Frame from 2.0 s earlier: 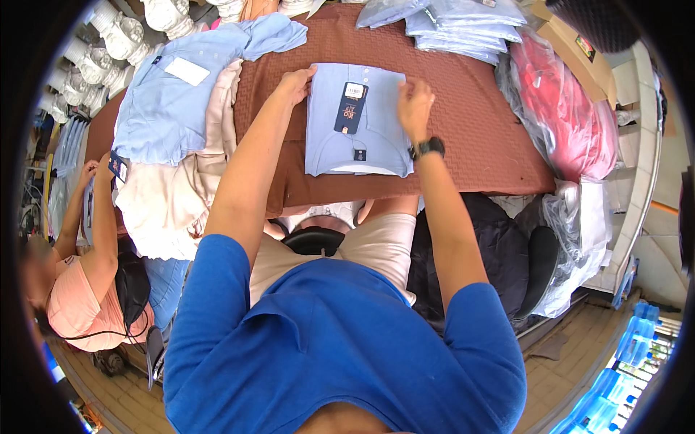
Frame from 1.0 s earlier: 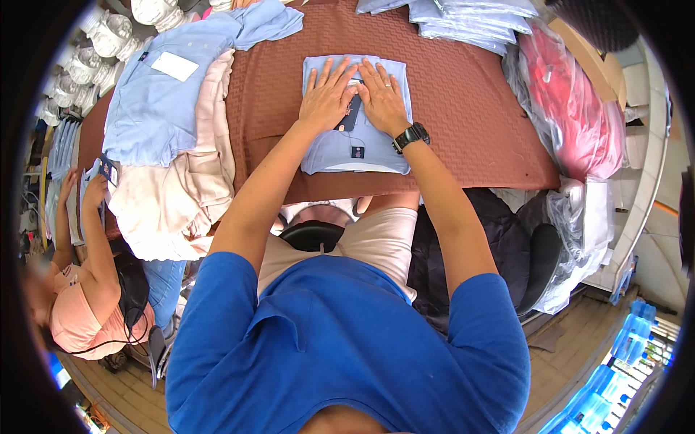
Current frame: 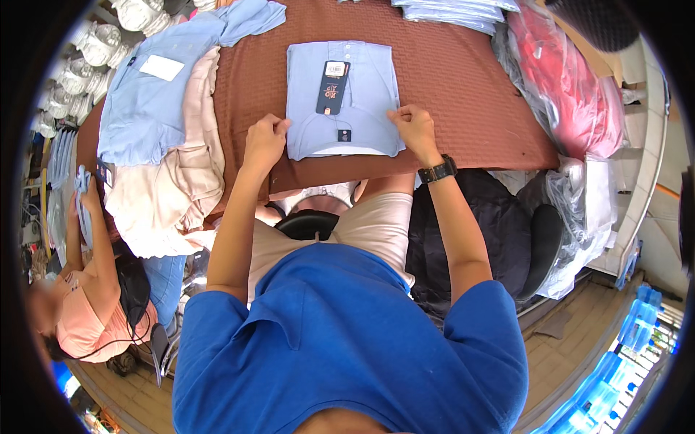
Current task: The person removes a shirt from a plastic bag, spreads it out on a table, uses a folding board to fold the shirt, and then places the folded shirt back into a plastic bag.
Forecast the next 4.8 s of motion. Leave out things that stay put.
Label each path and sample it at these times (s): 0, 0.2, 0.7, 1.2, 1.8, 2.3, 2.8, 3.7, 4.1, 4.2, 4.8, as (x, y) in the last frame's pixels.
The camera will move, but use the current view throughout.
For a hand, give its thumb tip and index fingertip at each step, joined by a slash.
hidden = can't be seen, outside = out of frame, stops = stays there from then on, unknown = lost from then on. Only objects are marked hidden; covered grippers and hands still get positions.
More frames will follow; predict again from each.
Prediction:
left hand: (291, 121)/(281, 117) (295, 132)/(287, 130) (341, 160)/(339, 144) (374, 153)/(372, 150) (381, 150)/(374, 145) (338, 157)/(334, 139) (353, 78)/(355, 56) (303, 90)/(289, 77) (308, 141)/(293, 141) (310, 139)/(295, 141) (302, 159)/(280, 167)
right hand: (390, 112)/(399, 113) (393, 111)/(402, 111) (384, 152)/(388, 131) (405, 143)/(408, 144) (399, 147)/(404, 139) (404, 158)/(408, 140) (361, 76)/(365, 53) (433, 1)/(426, 5) (392, 130)/(411, 124) (390, 134)/(407, 130) (395, 137)/(418, 131)

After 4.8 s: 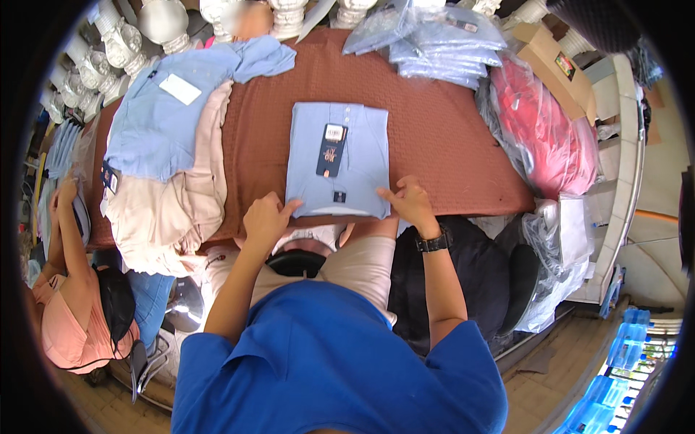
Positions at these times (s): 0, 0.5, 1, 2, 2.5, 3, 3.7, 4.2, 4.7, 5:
clear plastic bag: hidden (415, 55) (375, 107) (366, 46) (314, 104) (323, 72) (322, 79) (321, 72) (332, 60) (332, 65)
left hand: (299, 199)/(278, 204) (304, 171)/(289, 151) (356, 167)/(364, 148) (347, 107)/(351, 101) (314, 133)/(312, 121) (339, 88)/(352, 69) (351, 141)/(367, 123) (311, 88)/(329, 65) (309, 80)/(322, 51) (310, 85)/(340, 66)
right hand: (384, 185)/(404, 180) (419, 65)/(417, 65) (406, 162)/(402, 154) (303, 74)/(302, 73) (310, 127)/(307, 123) (346, 102)/(360, 88) (385, 114)/(388, 103) (369, 119)/(387, 118) (389, 124)/(400, 121) (339, 102)/(331, 85)

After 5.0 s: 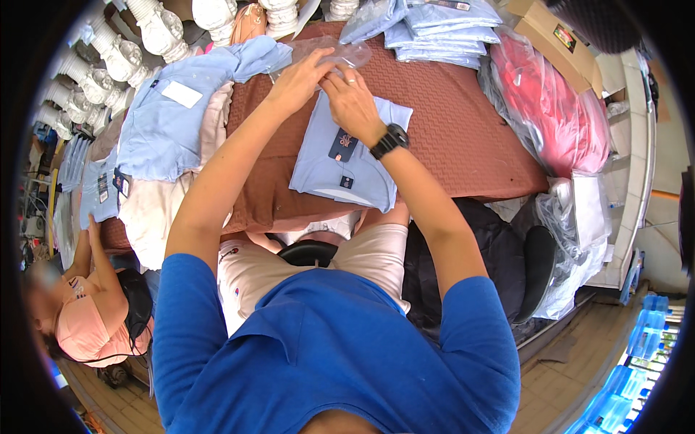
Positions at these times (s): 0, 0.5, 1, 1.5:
clear plastic bag: (326, 56) (340, 49) (337, 52) (333, 53)
left hand: (307, 78)/(334, 57) (339, 77)/(372, 54) (324, 81)/(360, 56) (321, 81)/(356, 57)
right hand: (337, 92)/(327, 76) (341, 72)/(346, 58) (382, 114)/(410, 114) (378, 113)/(387, 113)

